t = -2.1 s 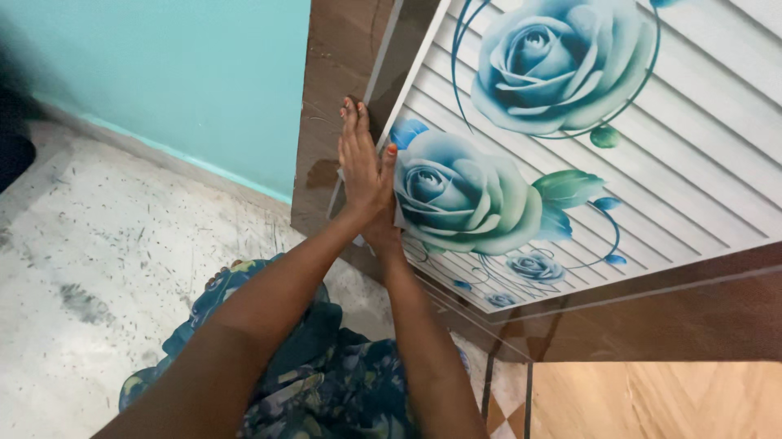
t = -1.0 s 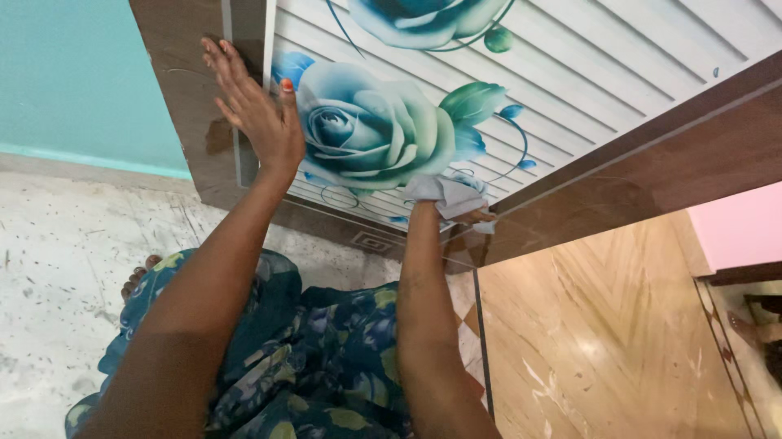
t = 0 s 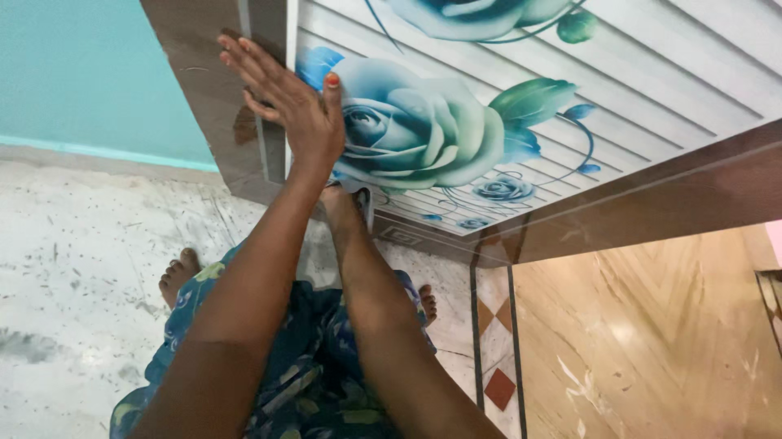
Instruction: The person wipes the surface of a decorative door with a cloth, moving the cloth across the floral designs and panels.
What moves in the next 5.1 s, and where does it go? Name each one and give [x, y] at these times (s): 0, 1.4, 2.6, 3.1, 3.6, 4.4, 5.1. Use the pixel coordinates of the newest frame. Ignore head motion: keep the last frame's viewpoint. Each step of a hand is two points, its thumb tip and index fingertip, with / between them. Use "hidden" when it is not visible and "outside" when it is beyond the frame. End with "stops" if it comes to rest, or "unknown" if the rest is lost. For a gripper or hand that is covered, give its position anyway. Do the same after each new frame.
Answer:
grey cloth: [354, 199] [529, 206] [373, 120] [270, 126] [359, 106] [356, 158] [508, 151]
left hand: [331, 87]/[252, 54] [321, 88]/[240, 57] [285, 82]/[282, 78] [258, 101]/[228, 102] [367, 108]/[348, 53] [364, 169]/[324, 132] [458, 172]/[492, 140]
right hand: [289, 143]/[303, 105] [540, 172]/[548, 169] [357, 102]/[384, 60] [284, 136]/[279, 101] [373, 111]/[391, 81] [365, 165]/[357, 144] [518, 142]/[557, 115]

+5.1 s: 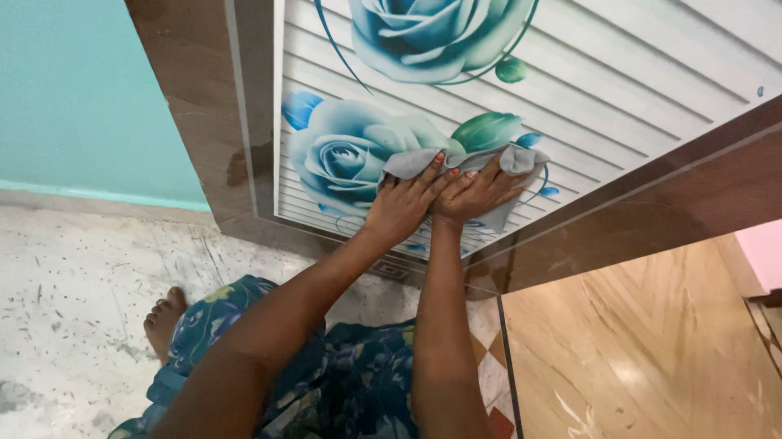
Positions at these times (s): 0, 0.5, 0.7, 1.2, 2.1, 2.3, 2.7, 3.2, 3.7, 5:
grey cloth: [467, 178] [447, 215] [450, 229] [408, 246] [288, 186] [281, 144] [416, 44] outside [779, 194] hidden
left hand: [426, 199]/[452, 169] [415, 231]/[439, 206] [410, 259]/[435, 228] [389, 271]/[404, 244] [302, 233]/[284, 202] [294, 201]/[266, 155] [324, 175]/[304, 102] [350, 174]/[301, 104] [342, 168]/[286, 97] [353, 168]/[295, 100]
right hand: [473, 169]/[505, 146] [450, 209]/[472, 192] [448, 228]/[464, 211] [417, 248]/[411, 233] [284, 194]/[273, 168] [283, 159]/[283, 124] outside outside outside unknown

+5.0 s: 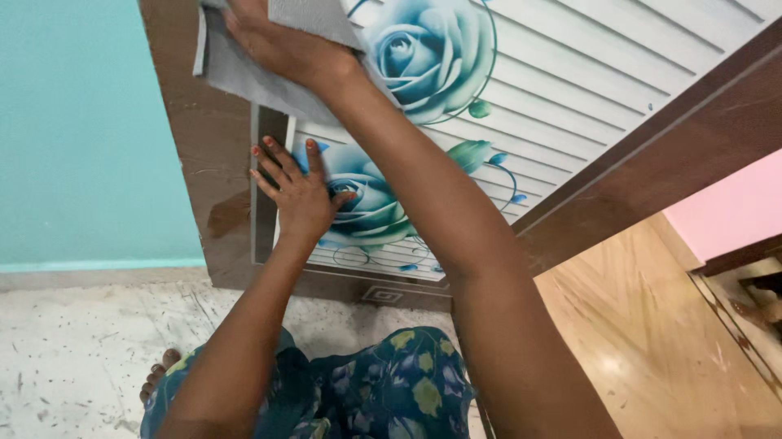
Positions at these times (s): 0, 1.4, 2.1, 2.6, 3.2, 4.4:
grey cloth: hidden [354, 178] [319, 191] [458, 192] [445, 248] [339, 260]
left hand: [356, 195]/[306, 140] [346, 189]/[298, 130] [341, 189]/[305, 135] [348, 179]/[317, 130] [345, 179]/[310, 138] [351, 184]/[315, 147]

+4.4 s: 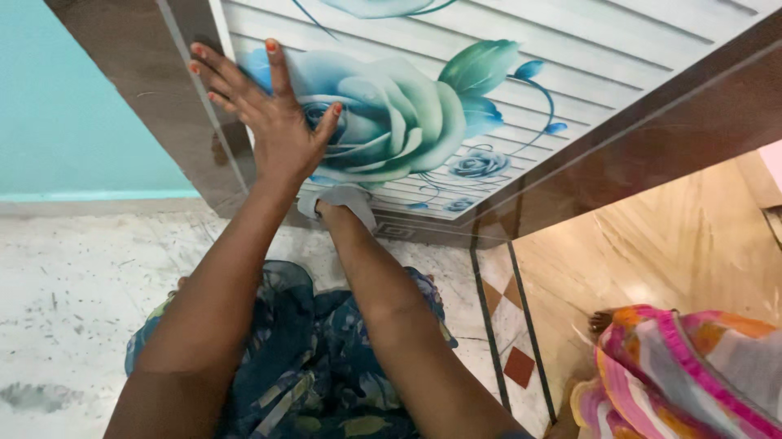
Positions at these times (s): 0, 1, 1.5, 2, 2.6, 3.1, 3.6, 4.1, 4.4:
grey cloth: [340, 204] [546, 221] [511, 132] [417, 82] outside outside [139, 57] [155, 59] outside
left hand: [335, 117]/[275, 67] [341, 118]/[285, 62] [438, 188]/[438, 135] [402, 121]/[365, 44] outside outside [150, 26]/outside [155, 31]/outside outside
right hand: [341, 141]/[313, 129] [591, 180]/[611, 185] [474, 97]/[535, 77] [395, 85]/[456, 58] [362, 11]/outside [249, 52]/outside [195, 105]/[211, 49] [193, 83]/[230, 18] outside

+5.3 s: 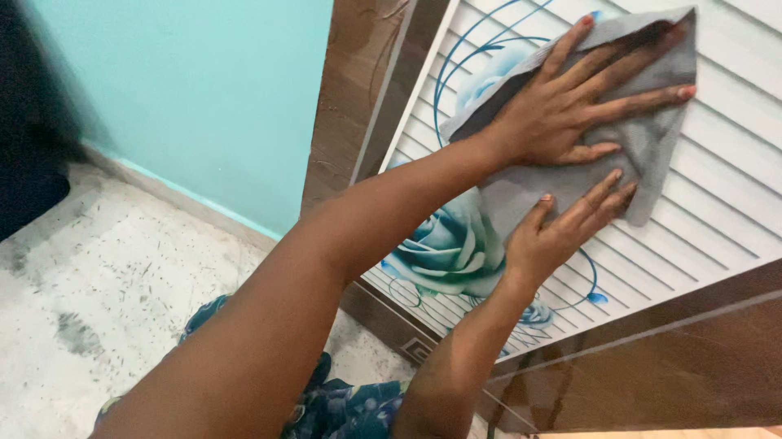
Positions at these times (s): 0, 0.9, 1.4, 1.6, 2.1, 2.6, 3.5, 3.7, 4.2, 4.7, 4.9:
grey cloth: [580, 137] [409, 189] [395, 226] [393, 237] [386, 244] [415, 208] [520, 280] [500, 299] [524, 290] [494, 234] [445, 226]
left hand: [625, 154]/[671, 102] [429, 186]/[431, 150] [402, 227]/[412, 202] [394, 246]/[400, 217] [379, 277]/[387, 237] [407, 227]/[401, 178] [471, 262]/[509, 242] [463, 282]/[497, 269] [476, 267]/[520, 261] [437, 241]/[460, 186] [402, 228]/[408, 176]
right hand: [554, 193]/[620, 175] [400, 241]/[426, 196] [396, 251]/[403, 226] [398, 264]/[400, 240] [377, 277]/[389, 252] [403, 230]/[429, 216] [511, 283]/[559, 290] [488, 303]/[531, 308] [507, 293]/[547, 304] [458, 210]/[517, 201] [407, 202]/[452, 182]

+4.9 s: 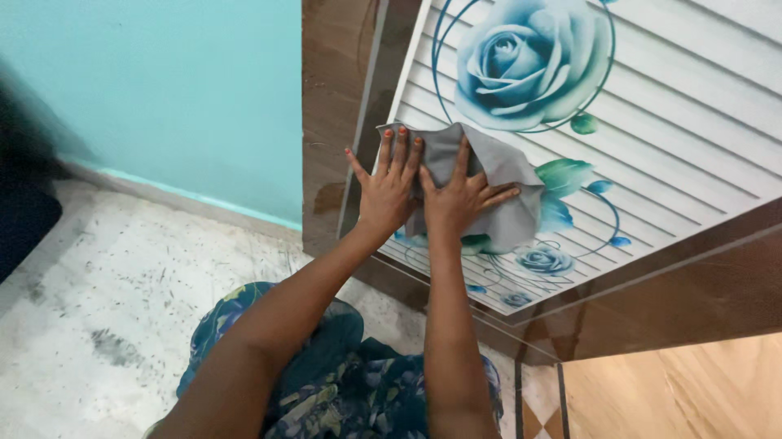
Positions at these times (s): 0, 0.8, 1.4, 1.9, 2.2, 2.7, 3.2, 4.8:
grey cloth: [467, 183] [436, 216] [431, 251] [412, 200] [487, 175] [578, 250] [520, 257] [506, 272]
left hand: [419, 193]/[420, 137] [415, 252]/[388, 208] [440, 293]/[413, 251] [425, 245]/[394, 205] [442, 220]/[411, 164] [443, 201]/[419, 153] [438, 199]/[422, 153] [438, 196]/[426, 182]
right hand: [422, 165]/[468, 135] [406, 215]/[403, 194] [414, 253]/[405, 240] [404, 211]/[398, 190] [454, 176]/[489, 145] [539, 212]/[600, 206] [478, 253]/[501, 222] [495, 262]/[486, 255]

